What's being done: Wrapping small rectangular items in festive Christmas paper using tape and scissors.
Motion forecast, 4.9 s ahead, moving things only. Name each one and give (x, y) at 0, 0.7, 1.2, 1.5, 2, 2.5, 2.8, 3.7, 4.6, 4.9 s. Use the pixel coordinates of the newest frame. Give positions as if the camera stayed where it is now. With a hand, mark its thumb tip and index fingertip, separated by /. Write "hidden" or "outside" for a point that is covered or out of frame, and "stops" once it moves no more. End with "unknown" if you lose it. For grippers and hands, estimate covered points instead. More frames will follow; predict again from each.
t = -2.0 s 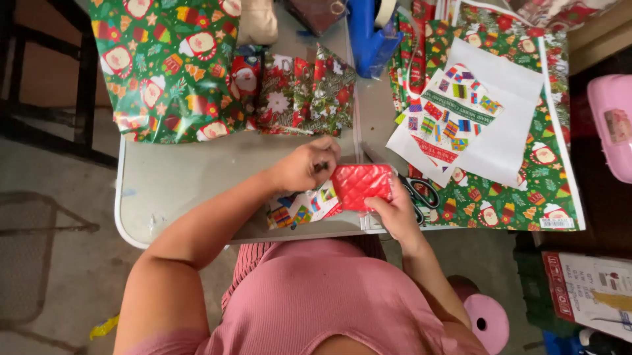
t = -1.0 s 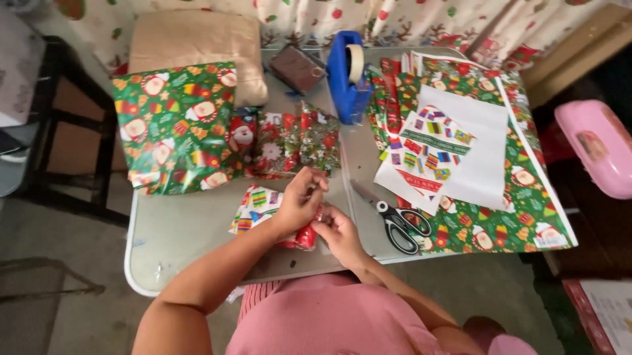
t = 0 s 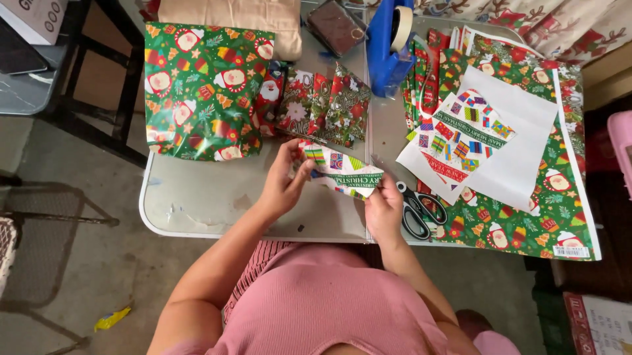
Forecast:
red quilted pouch: hidden hidden (336, 209) (349, 175) (346, 182) hidden hidden hidden hidden hidden
white gift-print wrapping paper sleeve: (341, 171) (328, 166) (339, 203) (352, 179) (351, 184) (345, 190) (343, 188) (333, 173) stops
left hand: (311, 163)/(305, 143) (313, 165)/(309, 158) (331, 185)/(337, 177) (338, 191)/(328, 154) (356, 196)/(358, 163) (348, 185)/(344, 176) (347, 186)/(344, 177) (318, 203)/(320, 200) (328, 197)/(328, 196) (320, 201)/(321, 197)
right hand: (366, 181)/(369, 169) (367, 187)/(375, 168) (352, 202)/(353, 186) (364, 183)/(368, 171) (374, 187)/(373, 176) (358, 185)/(357, 179) (356, 185)/(354, 180) (349, 197)/(345, 195) (348, 197)/(345, 196) (349, 197)/(348, 199)

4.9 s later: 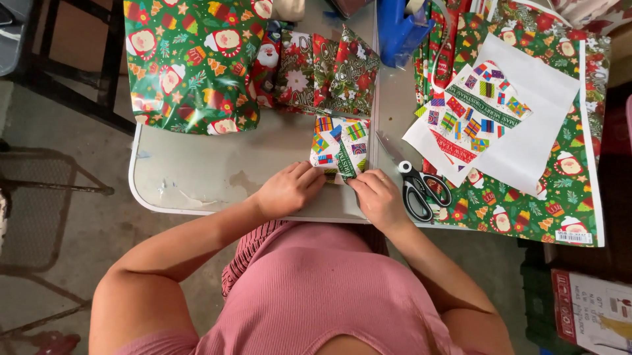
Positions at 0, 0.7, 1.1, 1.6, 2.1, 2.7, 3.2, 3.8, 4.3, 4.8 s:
left hand: (321, 182)/(323, 178) (317, 180)/(315, 179) (323, 180)/(321, 178) (325, 180)/(316, 176) (323, 177)/(312, 177) (337, 183)/(335, 183) (335, 180)/(333, 178) (342, 172)/(334, 167) (341, 177)/(335, 167) (339, 176)/(333, 168)
right hand: (352, 179)/(351, 181) (357, 178)/(356, 180) (358, 178)/(358, 179) (353, 179)/(357, 180) (350, 178)/(359, 181) (346, 181)/(348, 179) (349, 178)/(356, 177) (349, 175)/(363, 177) (356, 178)/(364, 181) (360, 180)/(367, 175)

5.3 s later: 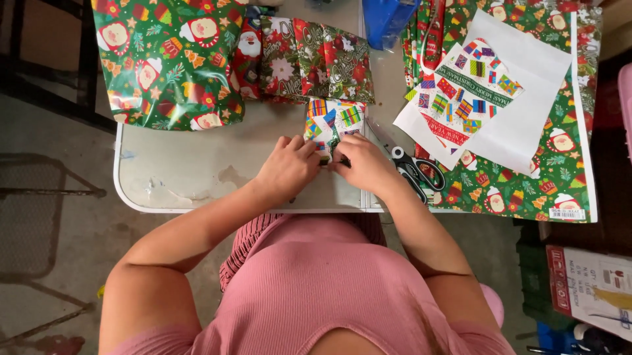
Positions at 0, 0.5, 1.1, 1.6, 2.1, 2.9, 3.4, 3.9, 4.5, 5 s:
white gift-print wrapping paper sleeve: (334, 128) (334, 129) (335, 127) (334, 127) (336, 135) (336, 150) stops
strip of clear tape: hidden hidden hidden hidden hidden (429, 9) (435, 41) (432, 28) (419, 52) (419, 45)
left hand: (316, 167)/(310, 162) (308, 165)/(305, 161) (312, 159)/(294, 161) (305, 169)/(295, 143) (324, 167)/(320, 148) outside outside (150, 45)/outside (427, 33)/(412, 22) (416, 19)/(403, 29)
right hand: (331, 166)/(339, 163) (330, 164)/(340, 164) (321, 167)/(340, 164) (323, 167)/(340, 162) (367, 83)/(367, 84) (437, 18)/(437, 26) (432, 53)/(432, 52) (441, 44)/(440, 44) (417, 73)/(418, 79) (417, 69)/(416, 75)

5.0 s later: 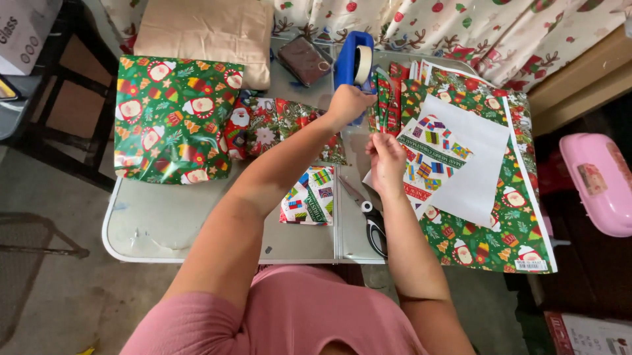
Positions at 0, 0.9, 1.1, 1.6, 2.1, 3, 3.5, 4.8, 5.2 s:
strip of clear tape: (376, 116) (360, 120) (329, 154) (308, 227) (312, 223) (312, 221) (312, 218) (316, 217) hidden
left hand: (374, 99)/(365, 106) (355, 97)/(348, 105) (314, 135)/(312, 139) (293, 241)/(290, 237) (295, 226)/(294, 215) (298, 227)/(296, 218) (297, 221)/(294, 215) stops
right hand: (374, 133)/(374, 138) (360, 141)/(363, 147) (342, 174)/(345, 178) (328, 236)/(323, 232) (326, 225)/(324, 220) (329, 218)/(327, 213) (328, 215)/(326, 210) (333, 215)/(339, 204) (306, 221)/(310, 206)

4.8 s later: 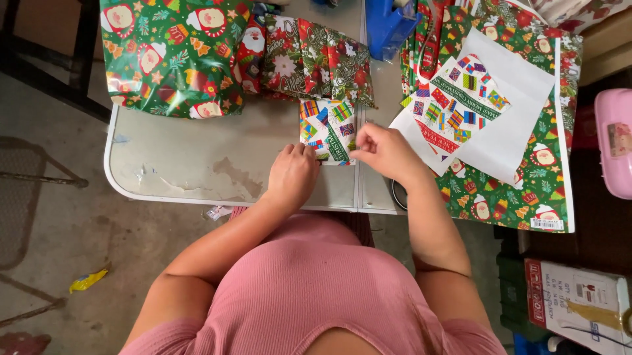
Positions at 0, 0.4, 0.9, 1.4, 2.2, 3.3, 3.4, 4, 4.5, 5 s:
white gift-print wrapping paper sleeve: (328, 131) (327, 126) (328, 127) (328, 126) (329, 126) (330, 137) (332, 145) (337, 136) (339, 133) (327, 116)
black-handled scissors: (398, 191) (398, 191) (398, 191) (398, 191) (398, 191) (398, 191) (398, 191) (398, 191) (398, 191) (414, 165)
left hand: (312, 163)/(306, 158) (317, 164)/(309, 157) (314, 166)/(294, 155) (305, 159)/(294, 163) (310, 165)/(286, 156) (317, 152)/(300, 130) (319, 160)/(298, 135) (329, 169)/(306, 134) (329, 167)/(310, 134) (319, 155)/(303, 124)
right hand: (354, 159)/(362, 147) (324, 164)/(329, 148) (324, 164)/(329, 148) (319, 161)/(328, 146) (321, 160)/(328, 146) (357, 139)/(367, 128) (346, 155)/(364, 132) (369, 165)/(376, 145) (385, 163)/(385, 151) (403, 192)/(414, 176)

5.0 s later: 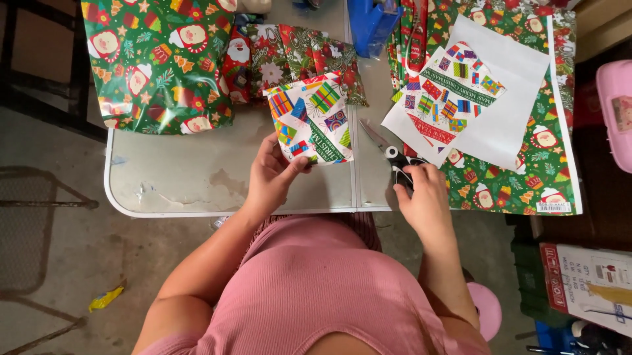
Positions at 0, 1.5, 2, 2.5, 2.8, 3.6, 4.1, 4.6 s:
white gift-print wrapping paper sleeve: (310, 120) (328, 93) (327, 94) (314, 91) (328, 117) (330, 193) (333, 184) (331, 174)
black-handled scissors: (397, 162) (379, 176) (377, 177) (392, 165) (383, 162) (378, 148) (378, 148) (385, 172)
left hand: (306, 160)/(288, 130) (321, 136)/(305, 104) (321, 137)/(303, 105) (309, 135)/(290, 104) (312, 147)/(301, 119) (331, 163)/(325, 159) (336, 163)/(330, 158) (336, 145)/(335, 143)
right hand: (397, 188)/(407, 172) (375, 222)/(377, 171) (367, 218)/(378, 170) (380, 190)/(396, 162) (382, 180)/(396, 172) (340, 180)/(346, 171) (352, 174)/(353, 165) (388, 201)/(399, 179)

